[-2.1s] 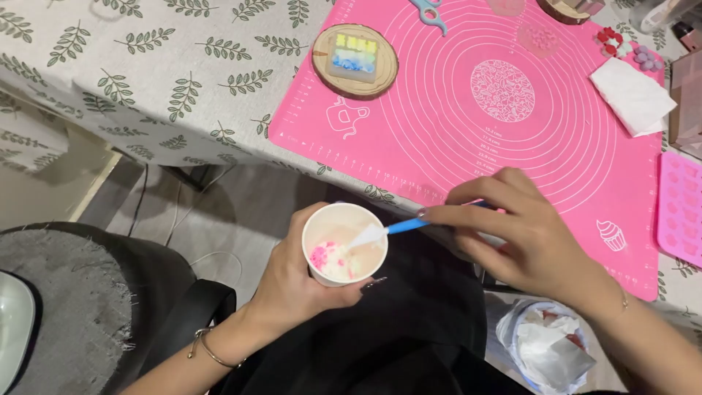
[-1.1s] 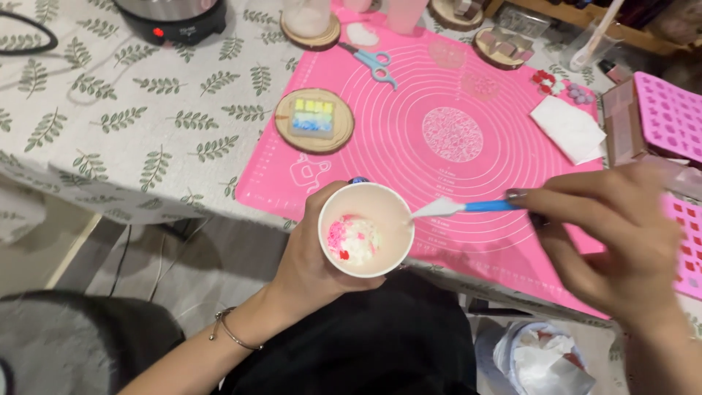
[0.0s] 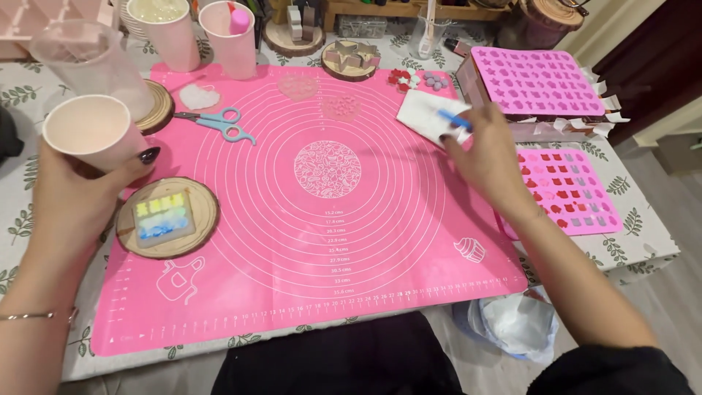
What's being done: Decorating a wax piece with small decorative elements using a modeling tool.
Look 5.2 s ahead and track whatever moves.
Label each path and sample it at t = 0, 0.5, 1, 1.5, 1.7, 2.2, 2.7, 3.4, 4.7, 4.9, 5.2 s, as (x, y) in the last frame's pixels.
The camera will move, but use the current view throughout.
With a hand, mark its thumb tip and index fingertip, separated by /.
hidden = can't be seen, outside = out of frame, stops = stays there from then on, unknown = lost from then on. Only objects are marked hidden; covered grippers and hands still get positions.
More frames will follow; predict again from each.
paper cup with wax scraps: (99, 136) (93, 129) (296, 168) (320, 171) (224, 139) (69, 158) (71, 151) stops
blue modeling tool: (458, 121) (417, 157) (392, 117) (361, 131) (421, 102) (461, 117) (412, 168) (381, 216) (370, 218) (354, 210) (362, 205)
white paper tissue: (430, 116) (430, 116) (430, 116) (430, 116) (420, 125) (432, 109) (375, 205) (365, 186) (351, 264) (347, 265) (350, 249)
left hand: (148, 163)/(93, 116) (138, 160)/(91, 120) (306, 208)/(283, 149) (330, 210)/(301, 149) (269, 175)/(222, 128) (119, 186)/(49, 167) (313, 229)/(302, 183) (336, 209)/(335, 175) (330, 278)/(319, 221) (225, 252)/(160, 189) (205, 257)/(114, 195)
right hand: (447, 140)/(457, 124) (419, 164)/(420, 155) (366, 141)/(365, 137) (348, 153)/(342, 146) (408, 121)/(413, 99) (458, 130)/(455, 120) (409, 189)/(408, 189) (369, 240)/(371, 188) (376, 234)/(366, 212) (357, 234)/(354, 203) (355, 224)/(344, 208)

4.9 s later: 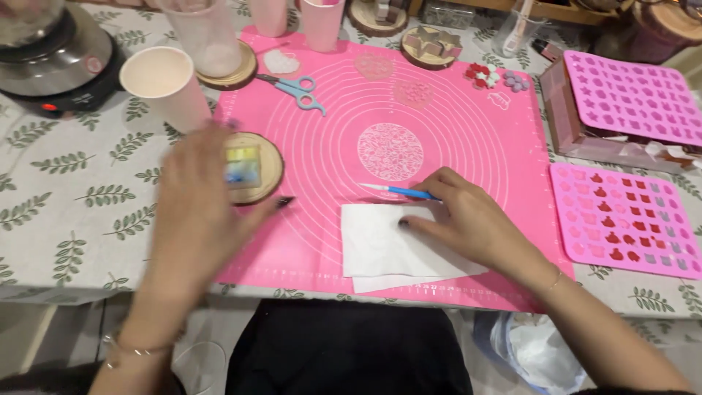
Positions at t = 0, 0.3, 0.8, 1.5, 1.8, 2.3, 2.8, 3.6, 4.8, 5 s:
blue modeling tool: (412, 193) (421, 190) (369, 199) (388, 245) (459, 241) (489, 145) (457, 172) (468, 176) (438, 159) (444, 140)
white paper tissue: (395, 246) (398, 232) (376, 203) (436, 206) (436, 206) (436, 206) (436, 206) (436, 206) (432, 212) (431, 192)
round wooden coaster: (246, 168) (235, 169) (247, 173) (388, 189) (380, 197) (386, 197) (386, 195) (386, 199) (382, 200) (384, 178)
yellow and blue square wax piece: (241, 166) (229, 166) (242, 172) (383, 188) (378, 196) (383, 196) (384, 194) (382, 193) (380, 193) (382, 171)
left hand: (288, 207)/(244, 135) (266, 209)/(201, 133) (275, 208)/(201, 124) (409, 231)/(352, 130) (400, 238)/(354, 141) (395, 235)/(349, 148) (412, 222)/(357, 145) (389, 220)/(351, 148) (397, 246)/(364, 148) (393, 220)/(370, 115)
right hand: (412, 217)/(413, 187) (410, 207)/(401, 190) (365, 217)/(380, 192) (385, 258)/(384, 244) (464, 257)/(443, 237) (490, 171)/(473, 141) (476, 158)/(443, 162) (463, 175)/(462, 150) (429, 177)/(430, 170) (429, 156)/(432, 153)

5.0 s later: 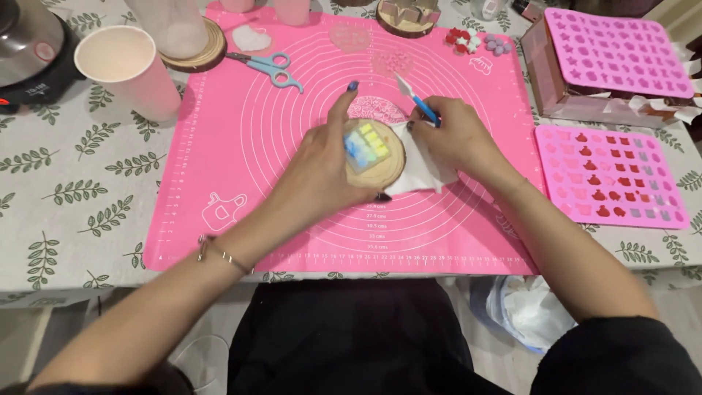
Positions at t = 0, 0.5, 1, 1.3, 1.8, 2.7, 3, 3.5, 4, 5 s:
blue modeling tool: (427, 111) (443, 99) (436, 115) (437, 131) (425, 128) (421, 111) (434, 121) (418, 126) stops
white paper tissue: (417, 165) (424, 152) (406, 148) stops
round wooden coaster: (369, 155) (377, 140) (373, 132) stops
yellow and blue square wax piece: (365, 147) (374, 133) (370, 131) (364, 132) stops
left hand: (380, 196)/(348, 88) (385, 181)/(365, 89) (383, 169)/(357, 76) (381, 163)/(347, 72) (377, 153)/(346, 74) (374, 155)/(343, 75) (371, 151)/(343, 72) (377, 146)/(343, 68) stops
right hand: (412, 129)/(415, 125) (434, 96)/(431, 88) (438, 121)/(433, 111) (431, 129)/(425, 118) (426, 126)/(417, 117) (420, 120)/(412, 99) (431, 124)/(423, 110) (414, 130)/(411, 120) (413, 132)/(411, 122) (414, 129)/(410, 114)

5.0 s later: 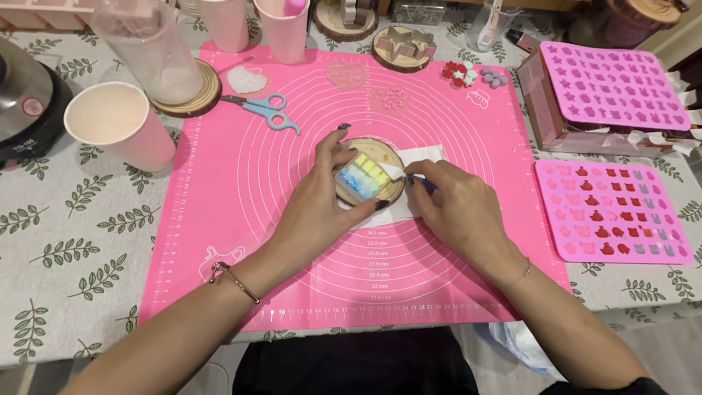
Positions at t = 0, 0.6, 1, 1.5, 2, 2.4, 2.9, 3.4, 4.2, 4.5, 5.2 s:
blue modeling tool: (419, 181) (406, 179) (395, 186) (416, 176) (415, 176) (411, 176) (429, 175) (408, 175) (411, 172) (429, 174) (423, 181)
left hand: (376, 205)/(341, 127) (370, 205)/(340, 132) (368, 204)/(341, 136) (373, 207)/(338, 132) (370, 207)/(343, 136) (372, 206)/(342, 135) (379, 209)/(343, 131) (378, 188)/(359, 127) (377, 172)/(354, 112) (356, 158)/(355, 119) (370, 212)/(339, 117)
right hand: (414, 185)/(409, 170) (410, 189)/(407, 177) (403, 190)/(401, 184) (415, 181)/(414, 173) (413, 182)/(411, 174) (410, 185)/(408, 175) (419, 179)/(414, 163) (413, 184)/(405, 168) (409, 183)/(404, 167) (418, 183)/(411, 169) (406, 189)/(407, 175)

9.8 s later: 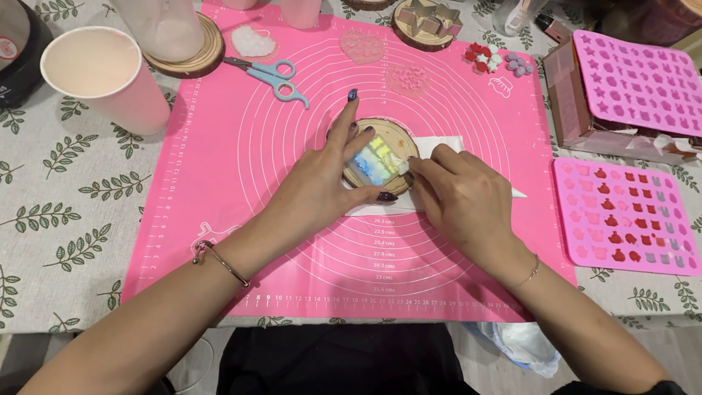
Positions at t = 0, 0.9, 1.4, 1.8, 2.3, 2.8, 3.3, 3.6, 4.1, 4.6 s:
blue modeling tool: (429, 172) (428, 175) (433, 173) (432, 173) (452, 156) (454, 156) (454, 167) stops
right hand: (415, 179)/(415, 163) (415, 182)/(415, 166) (421, 176)/(420, 165) (420, 178)/(418, 164) (443, 162)/(437, 150) (449, 161)/(440, 146) (448, 165)/(439, 151) (446, 172)/(430, 161) (442, 172)/(429, 158) (446, 164)/(434, 157)

